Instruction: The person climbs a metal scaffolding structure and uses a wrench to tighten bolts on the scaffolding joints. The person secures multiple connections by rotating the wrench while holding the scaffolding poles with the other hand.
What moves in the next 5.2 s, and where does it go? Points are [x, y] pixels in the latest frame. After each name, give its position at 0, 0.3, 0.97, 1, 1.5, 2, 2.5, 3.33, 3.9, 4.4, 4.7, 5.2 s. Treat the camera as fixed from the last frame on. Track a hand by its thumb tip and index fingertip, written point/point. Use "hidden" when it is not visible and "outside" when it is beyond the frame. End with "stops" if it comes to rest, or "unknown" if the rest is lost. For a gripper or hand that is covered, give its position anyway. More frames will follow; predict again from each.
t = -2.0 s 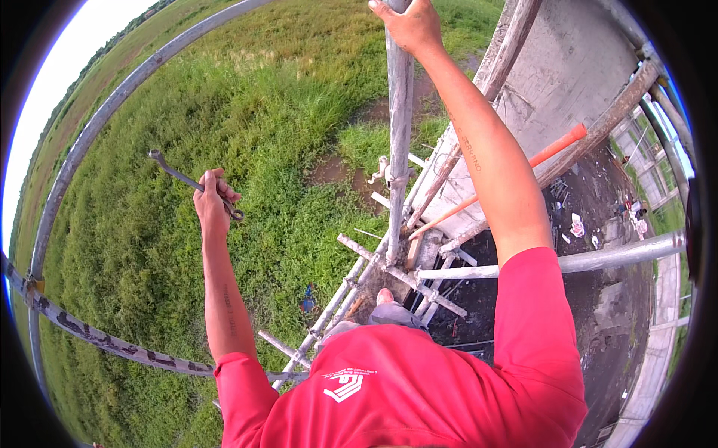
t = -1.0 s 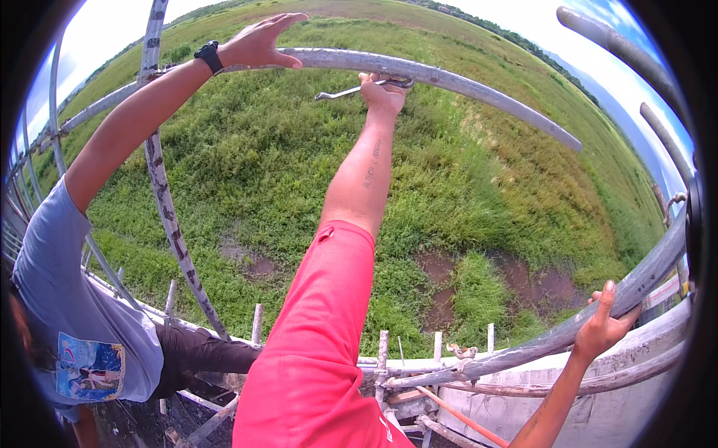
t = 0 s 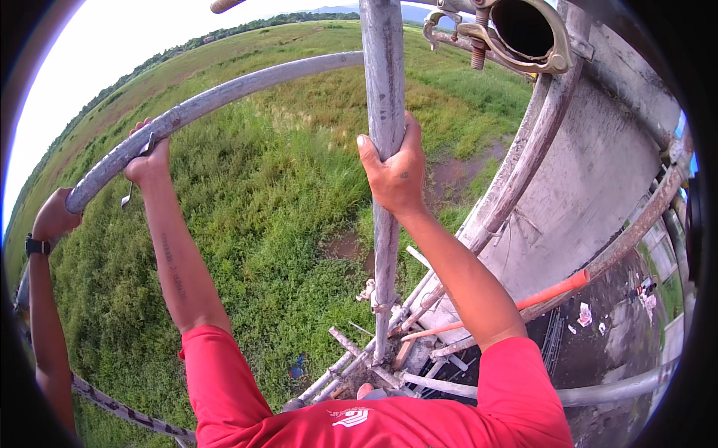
metal ring wrench: [141, 159] [133, 153] [119, 158] [118, 159] [114, 173] [142, 236] [380, 359] [389, 349] [406, 298] [403, 301] [400, 297] [407, 285]
long grey scaffolding pipe: [168, 121] [151, 121] [121, 126] [120, 127] [106, 124] [171, 80] stops
left hand: [124, 153]/[131, 136] [115, 152]/[124, 127] [94, 155]/[110, 106] [93, 154]/[109, 106] [93, 141]/[114, 96] [151, 201]/[174, 178] [373, 385]/[366, 383] [368, 291]/[370, 299] [370, 295]/[372, 298] [373, 297]/[372, 297] [371, 293]/[372, 296] [370, 273]/[373, 286]
right hand: [363, 142]/[397, 113] [359, 137]/[389, 112] [356, 136]/[387, 112] [356, 135]/[386, 113] [405, 283]/[413, 273] [425, 284]/[430, 285] [386, 349]/[377, 350] [402, 318]/[388, 326] [396, 295]/[393, 306] [393, 299]/[394, 307] [395, 298]/[395, 309] [395, 282]/[394, 288]

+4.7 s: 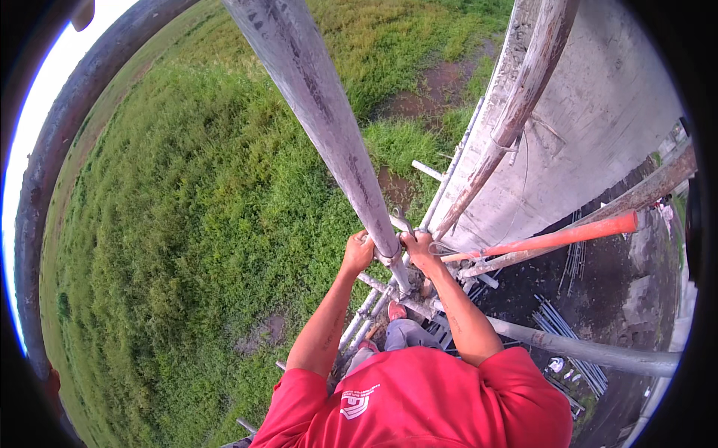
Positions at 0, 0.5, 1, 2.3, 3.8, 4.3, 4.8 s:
metal ring wrench: [409, 232] [412, 221] [415, 86] [362, 41] outside outside outside
grey swivel scaffold clamp: [385, 254] [381, 246] [312, 124] [299, 71] [276, 5] outside outside
left hand: [377, 233]/[380, 234] [367, 215]/[375, 227] [266, 73]/[304, 101] [257, 6]/[288, 9] outside outside outside
right hand: [404, 235]/[406, 246] [398, 220]/[399, 226] [375, 77]/[379, 96] [341, 43]/[374, 50] outside outside outside

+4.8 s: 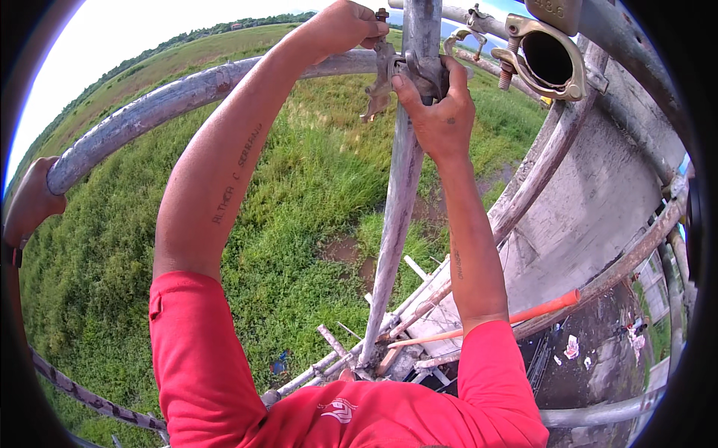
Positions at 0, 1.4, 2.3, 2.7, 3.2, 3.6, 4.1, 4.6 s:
metal ring wrench: [438, 83] [441, 89] [450, 67] [451, 71] [452, 78] [455, 68] stops
long grey scaffolding pipe: [174, 99] [174, 99] [180, 97] [197, 88] [196, 88] [202, 91] [206, 95] [212, 103]
grey swivel scaffold clamp: [404, 73] [410, 70] [401, 51] [400, 50] [400, 54] [395, 52] stops
left hand: [384, 27]/[373, 39] [382, 20]/[362, 27] [385, 37]/[371, 16] [378, 75]/[369, 73] [391, 84]/[374, 54] [367, 81]/[356, 51] [366, 20]/[400, 17] [378, 22]/[393, 27]
right hand: [394, 80]/[434, 63] [403, 85]/[430, 68] [416, 61]/[407, 62] [418, 62]/[410, 60] [412, 64]/[419, 63] [419, 63]/[413, 60] [422, 60]/[413, 51] [423, 67]/[418, 59]

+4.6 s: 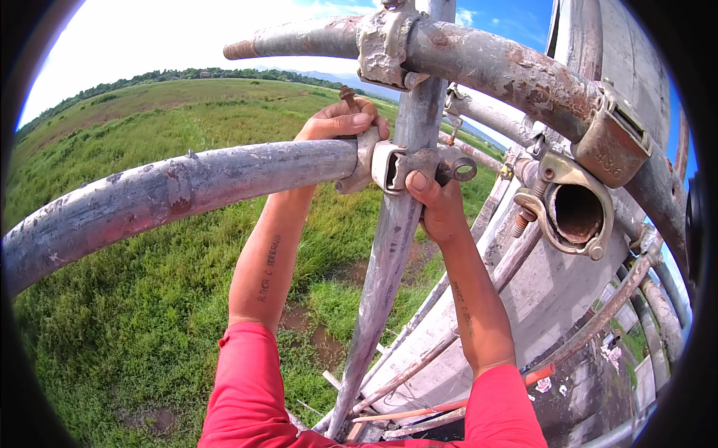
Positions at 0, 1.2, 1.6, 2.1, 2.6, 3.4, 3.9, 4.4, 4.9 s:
metal ring wrench: [447, 174] [468, 203] [454, 198] [470, 190] [447, 159] [454, 157] [437, 157] [465, 190] [432, 156]
long grey scaffolding pipe: [163, 188] [165, 175] [176, 155] [176, 151] [170, 152] [154, 153] [153, 155] [151, 152] [142, 161]
left hand: [359, 109]/[374, 116] [312, 129]/[327, 131] [313, 133]/[332, 127] [307, 172]/[318, 150] [311, 145]/[317, 120] [305, 144]/[313, 123] [306, 145]/[312, 123] [302, 143]/[307, 122] [300, 145]/[303, 123]
right hand: [410, 175]/[398, 157] [435, 174]/[450, 161] [433, 168]/[443, 162] [465, 192]/[454, 183] [448, 171]/[441, 146] [456, 167]/[448, 156] [450, 159]/[441, 149] [478, 181]/[455, 187] [438, 157]/[427, 148]

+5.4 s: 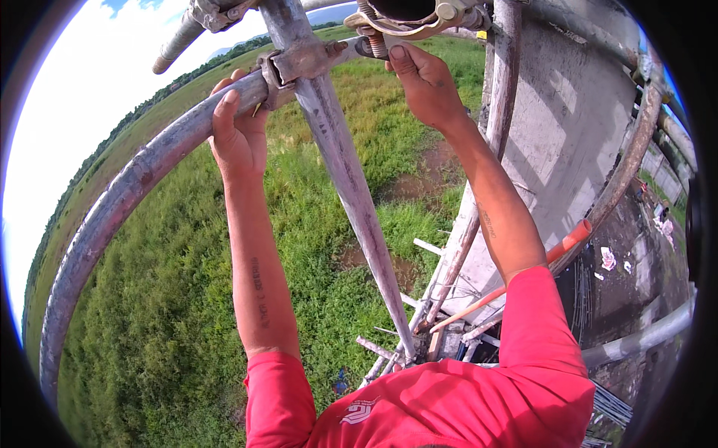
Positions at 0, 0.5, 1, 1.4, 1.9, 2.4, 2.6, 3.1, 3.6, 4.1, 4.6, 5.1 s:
metal ring wrench: [387, 54] [389, 46] [403, 57] [390, 47] [404, 58] [385, 47] [374, 130] [358, 44] [382, 50] [390, 53] [396, 56] [384, 115]
right hand: [391, 42]/[384, 54] [351, 44]/[351, 45] [370, 46]/[362, 38] [350, 43]/[349, 46] [368, 45]/[359, 33] [346, 48]/[345, 47] [356, 60]/[355, 84] [357, 44]/[347, 34] [378, 45]/[370, 62] [345, 46]/[344, 44] [360, 51]/[353, 40] [348, 59]/[346, 79]

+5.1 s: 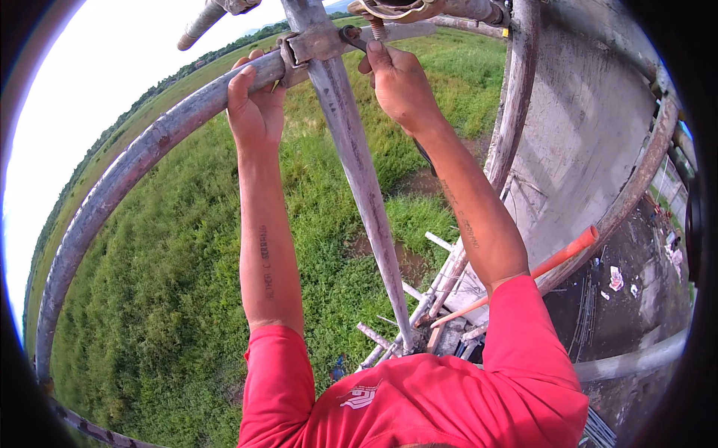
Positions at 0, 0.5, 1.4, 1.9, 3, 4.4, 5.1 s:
metal ring wrench: [398, 101] [370, 31] [389, 41] [367, 32] [365, 30] [418, 52] [359, 36]
right hand: [366, 44]/[364, 63] [379, 29]/[369, 15] [388, 33]/[384, 49] [375, 35]/[366, 33] [372, 28]/[373, 24] [396, 40]/[396, 42] [381, 30]/[372, 13]

